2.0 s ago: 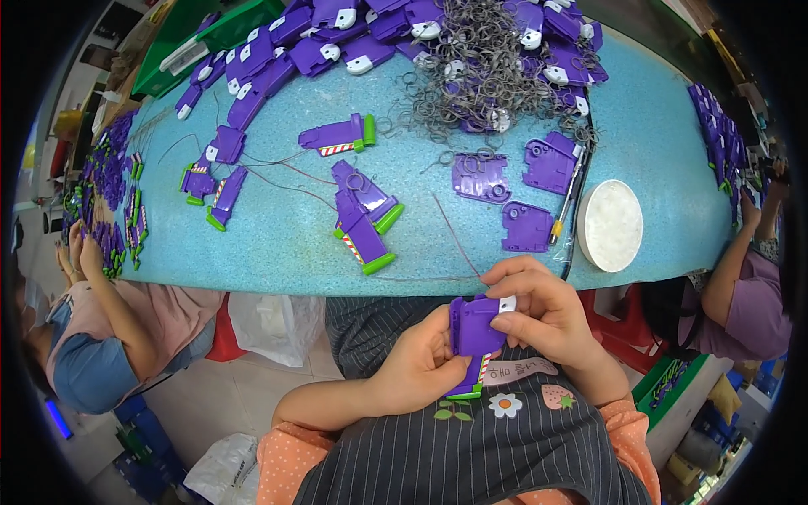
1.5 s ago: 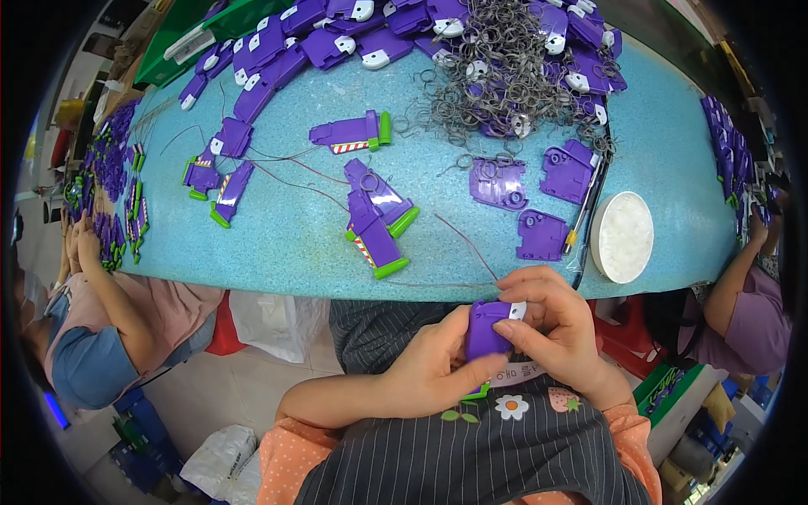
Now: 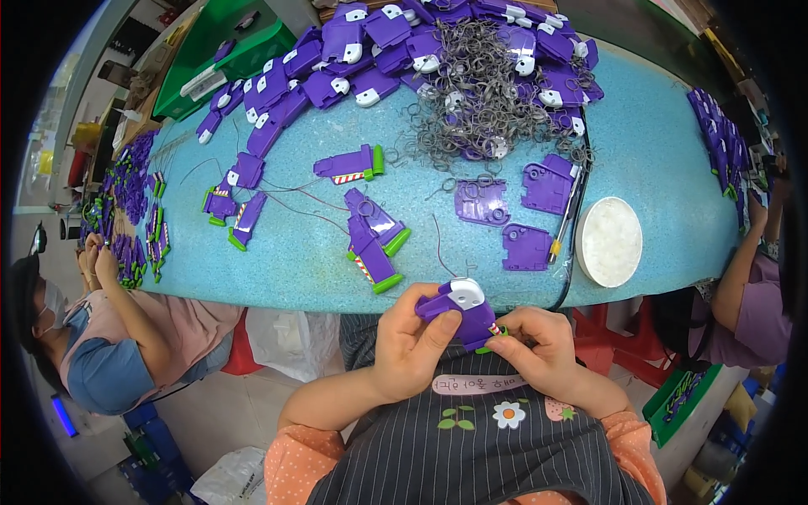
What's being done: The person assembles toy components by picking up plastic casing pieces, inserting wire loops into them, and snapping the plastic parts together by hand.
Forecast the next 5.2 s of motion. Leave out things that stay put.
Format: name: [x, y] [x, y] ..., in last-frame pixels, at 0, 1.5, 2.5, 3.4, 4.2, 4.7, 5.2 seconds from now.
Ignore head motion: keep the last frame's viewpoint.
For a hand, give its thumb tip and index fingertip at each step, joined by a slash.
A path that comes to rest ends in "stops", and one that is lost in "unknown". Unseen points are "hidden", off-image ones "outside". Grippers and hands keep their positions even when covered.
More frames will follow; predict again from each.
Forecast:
purple toy wing with green tip and hinge casing: [470, 326] [687, 218] [668, 222] stops
purple casing cover with white corner: [452, 300] [694, 187] [668, 199] stops
purple casing cover with white corner: hidden hidden [457, 304] [478, 247] stops
purple casing base with round socket: hidden hidden [422, 279] [308, 290] [479, 324] [453, 307] [462, 318]
purple toy wing with green tip: [374, 263] [374, 263] [374, 263] [395, 247] [464, 373] [464, 353] [462, 342]
left hand: [451, 315]/[454, 293] [318, 115]/[315, 82] [397, 299]/[395, 258] [299, 305]/[307, 275] [472, 334]/[489, 316] [453, 326]/[463, 296] [464, 335]/[468, 307]
right hand: [491, 344]/[495, 334] [706, 201]/[704, 195] [458, 318]/[467, 251] [419, 269]/[422, 251] [516, 241]/[489, 219] [504, 305]/[504, 289] [498, 307]/[504, 298]

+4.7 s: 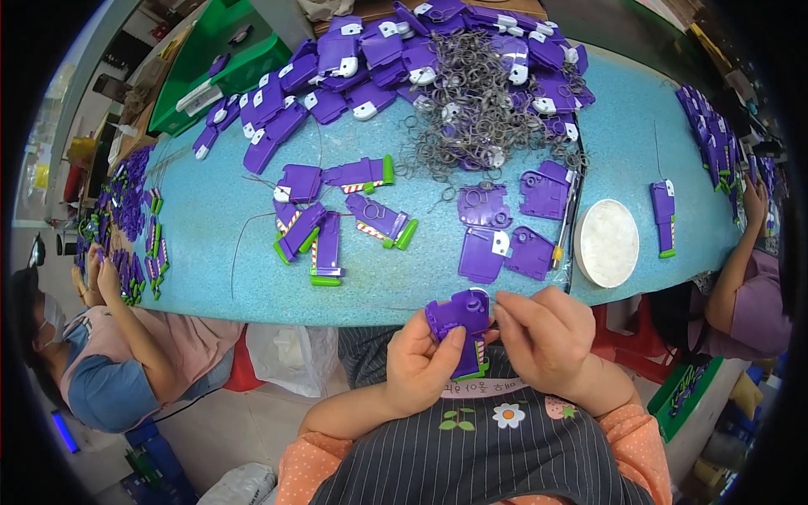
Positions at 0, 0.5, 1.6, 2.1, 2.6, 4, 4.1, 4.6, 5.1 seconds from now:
purple casing cover with white corner: [482, 254] [482, 254] [482, 254] [482, 254] [482, 254] [482, 254] [482, 254] [482, 252] [497, 352]
purple casing base with round socket: [457, 314] [466, 325] [433, 311] [400, 328] [458, 328] [494, 369] [478, 367] [461, 338] [472, 341]
purple toy wing with green tip: [470, 359] [467, 348] [452, 342] [432, 352] [468, 371] [483, 402] [473, 395] [469, 388] [473, 397]
metal wire loop spring: hidden hidden hidden hidden [625, 222] [513, 370] [496, 367] [474, 326] [490, 327]
left hand: [458, 332]/[466, 303] [469, 342]/[471, 314] [446, 329]/[439, 299] [408, 346]/[415, 313] [459, 350]/[474, 317] [483, 384]/[504, 362] [474, 384]/[492, 361] [459, 364]/[472, 329] [474, 377]/[486, 332]
right hand: [507, 309]/[507, 294] [501, 312]/[507, 303] [456, 314]/[444, 297] [452, 206]/[465, 193] [642, 232]/[644, 234] [524, 361]/[531, 351] [511, 364]/[521, 352] [486, 278]/[500, 237] [512, 347]/[506, 321]

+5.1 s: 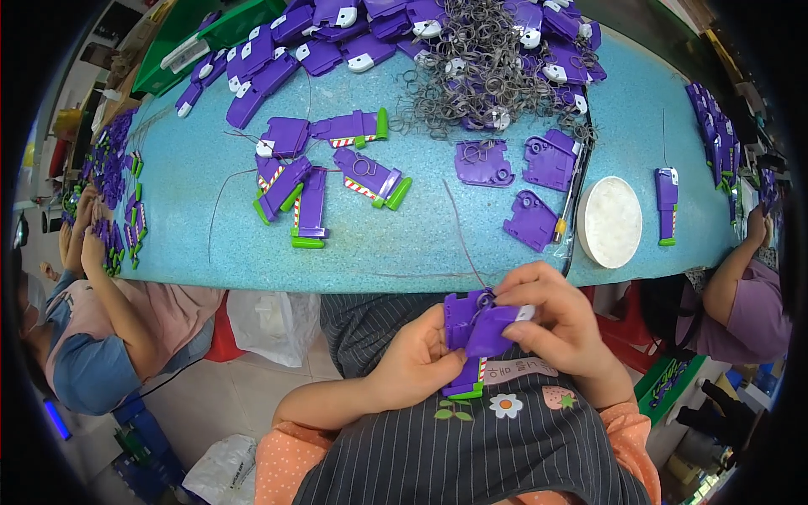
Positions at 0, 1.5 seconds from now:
purple casing cover with white corner: [496, 328] [444, 269]
purple casing base with round socket: [465, 314] [442, 282]
purple toy wing with green tip: [465, 375] [483, 305]
left hand: [466, 353]/[480, 305] [448, 290]/[451, 265]
right hand: [510, 323]/[505, 294] [493, 341]/[494, 279]

